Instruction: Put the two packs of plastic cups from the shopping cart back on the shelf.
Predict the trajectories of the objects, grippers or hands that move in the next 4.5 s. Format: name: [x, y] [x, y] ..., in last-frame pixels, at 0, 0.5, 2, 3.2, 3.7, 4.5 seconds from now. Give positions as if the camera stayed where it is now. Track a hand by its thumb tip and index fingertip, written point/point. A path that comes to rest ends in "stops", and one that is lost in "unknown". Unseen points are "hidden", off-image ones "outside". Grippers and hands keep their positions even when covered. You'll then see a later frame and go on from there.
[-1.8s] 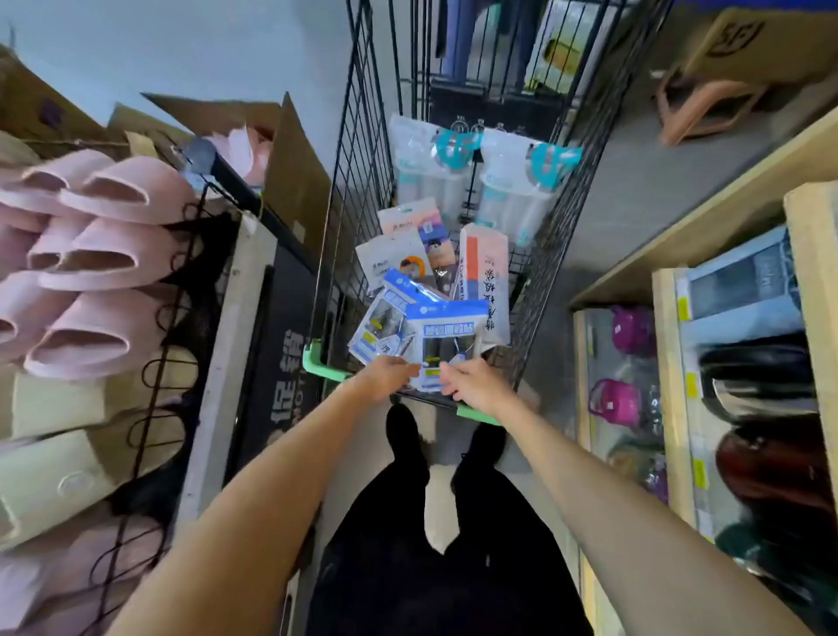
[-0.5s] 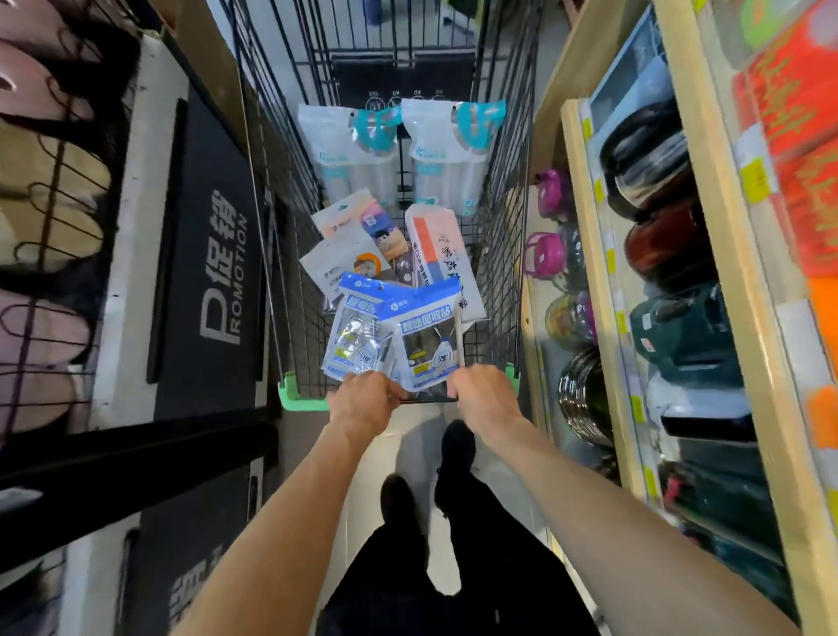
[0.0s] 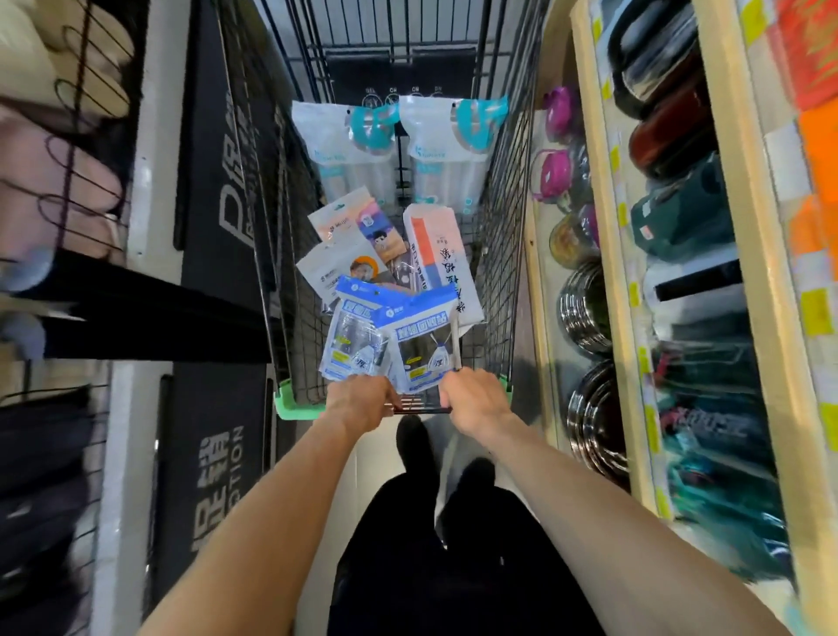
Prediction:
black wire shopping cart: [390, 190] [385, 270] [532, 374] stops
white and teal pack of plastic cups: [348, 152] [348, 152] [314, 193] outside outside outside
white and teal pack of plastic cups: [450, 150] [450, 150] [416, 205] outside outside outside
left hand: [394, 407]/[399, 398] [397, 495]/[402, 483] [319, 228]/[306, 204] outside outside outside
right hand: [462, 406]/[449, 399] [455, 489]/[449, 477] [433, 241]/[454, 228] outside outside outside

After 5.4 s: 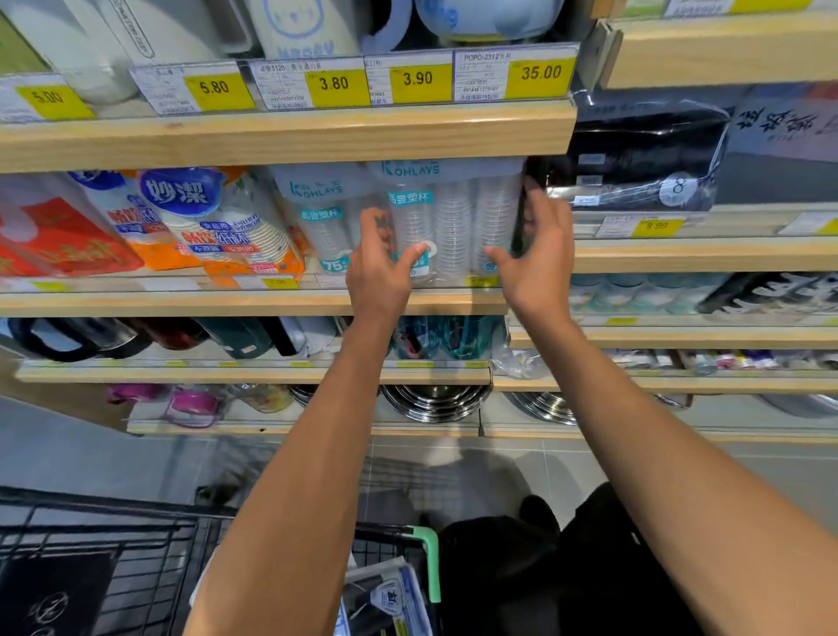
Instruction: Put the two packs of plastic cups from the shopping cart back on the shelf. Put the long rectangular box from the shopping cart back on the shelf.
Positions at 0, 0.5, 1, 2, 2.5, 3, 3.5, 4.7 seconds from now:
black wire shopping cart: [183, 570] [183, 570] [183, 570] outside outside outside outside outside
long pink and blue rectangular box: [314, 568] [314, 568] [314, 568] [314, 568] [314, 568] [314, 568] [314, 568] [615, 629]
left hand: [431, 240]/[390, 222] [432, 241]/[397, 238] [371, 289]/[360, 275] outside outside outside outside outside
right hand: [481, 247]/[524, 187] [494, 263]/[522, 217] [468, 297]/[472, 277] outside outside outside outside outside

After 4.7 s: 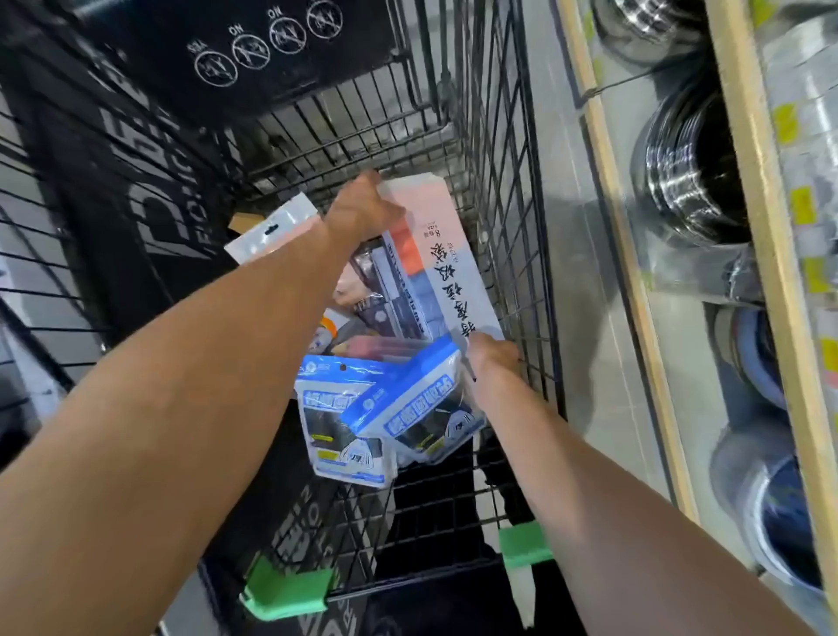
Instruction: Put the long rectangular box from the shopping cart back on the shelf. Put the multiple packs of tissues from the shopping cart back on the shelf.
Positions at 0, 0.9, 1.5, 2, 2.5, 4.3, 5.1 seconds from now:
long pink and blue rectangular box: [439, 269] [328, 148] [598, 91] outside outside outside hidden
left hand: [405, 213]/[382, 191] [156, 65]/outside unknown
right hand: [475, 335]/[474, 352] [429, 285]/[434, 287] outside unknown

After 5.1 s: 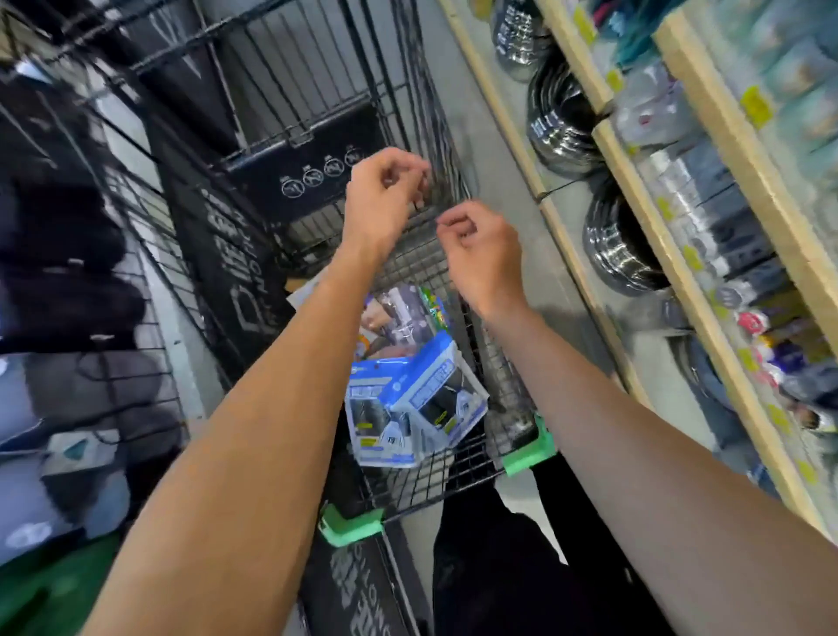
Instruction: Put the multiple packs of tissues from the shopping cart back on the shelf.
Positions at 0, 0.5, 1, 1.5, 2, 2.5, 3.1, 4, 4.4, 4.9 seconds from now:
purple multipack of tissues: [409, 315] [409, 315] [409, 315] [414, 319] [397, 324] [387, 249] [349, 240] outside outside outside
pink and purple printed pack: [372, 315] [372, 315] [337, 299] [346, 301] [320, 248] stops
left hand: [413, 186]/[428, 182] [329, 333]/[334, 335] [308, 305]/[285, 304] [326, 318]/[314, 318] [321, 329]/[310, 322] [320, 312]/[312, 311] [269, 264]/[276, 268] outside outside outside
right hand: [445, 230]/[440, 229] [410, 328]/[408, 331] [396, 309]/[395, 306] [407, 338]/[427, 328] [394, 329]/[412, 312] [379, 265]/[403, 228] [382, 248]/[411, 241] outside outside outside

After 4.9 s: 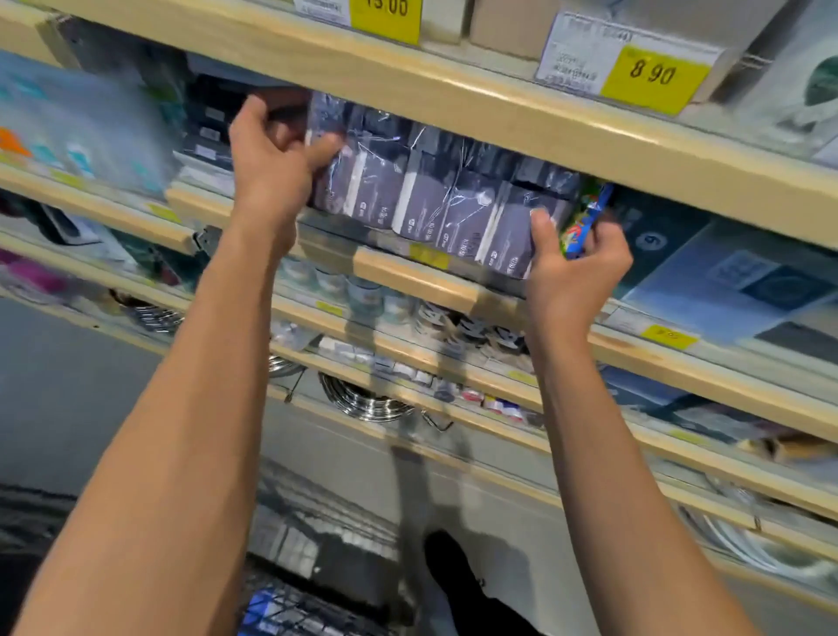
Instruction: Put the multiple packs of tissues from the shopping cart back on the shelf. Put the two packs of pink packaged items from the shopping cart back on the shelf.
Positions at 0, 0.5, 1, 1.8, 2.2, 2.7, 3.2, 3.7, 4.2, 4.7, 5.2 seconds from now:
black wire shopping cart: [170, 590] [170, 590] [170, 590] [170, 590] outside outside outside outside outside outside outside
purple multipack of tissues: [445, 190] [479, 166] [473, 168] [448, 183] stops
left hand: [338, 146]/[306, 118] [358, 169]/[334, 134] [347, 169]/[334, 143] [83, 561]/[82, 550] outside outside outside outside outside outside outside
right hand: [537, 209]/[564, 239] [537, 209]/[585, 199] [521, 224]/[568, 225] [176, 538]/[183, 531] outside outside/[283, 616] outside/[410, 632] outside outside outside outside

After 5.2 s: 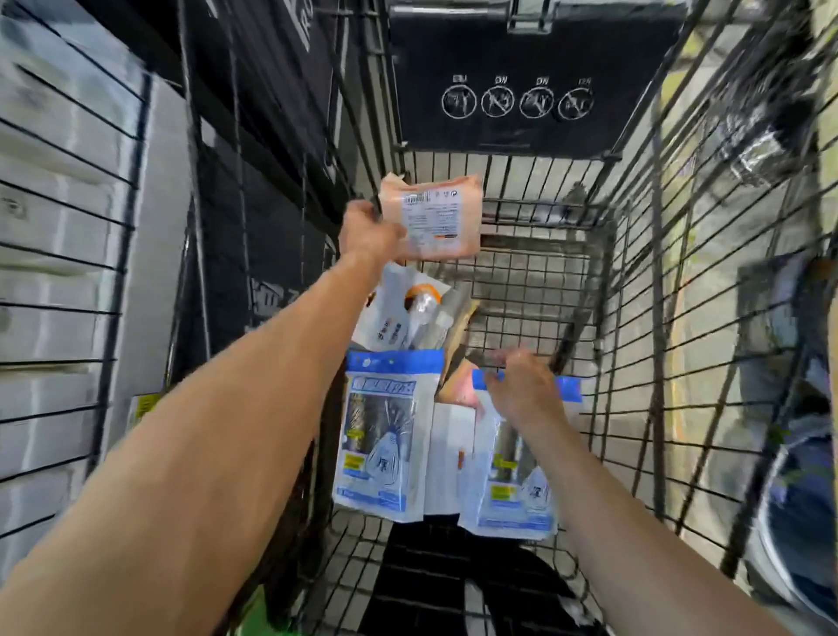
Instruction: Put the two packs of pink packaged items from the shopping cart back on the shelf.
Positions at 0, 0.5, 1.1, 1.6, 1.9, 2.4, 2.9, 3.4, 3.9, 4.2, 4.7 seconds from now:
pink and purple printed pack: [432, 218] [434, 224] [425, 203] [461, 291] [462, 295] [423, 309] [445, 301] [489, 250] [570, 156] outside outside
white pack with orange circle: [412, 312] [412, 312] [412, 312] [412, 312] [412, 312] [347, 323] [360, 279] [436, 172] hidden hidden hidden
left hand: [400, 230]/[372, 206] [420, 243]/[398, 225] [386, 231]/[382, 217] [415, 303]/[407, 273] [394, 318]/[397, 273] [404, 380]/[373, 367] [400, 324]/[382, 289] [417, 233]/[423, 225] unknown
right hand: [496, 371]/[494, 363] [459, 400]/[466, 392] [471, 270]/[466, 278] [547, 264]/[484, 280] [476, 297]/[484, 286] [440, 303]/[438, 283] [465, 311]/[462, 284] [516, 280]/[517, 265] outside unknown

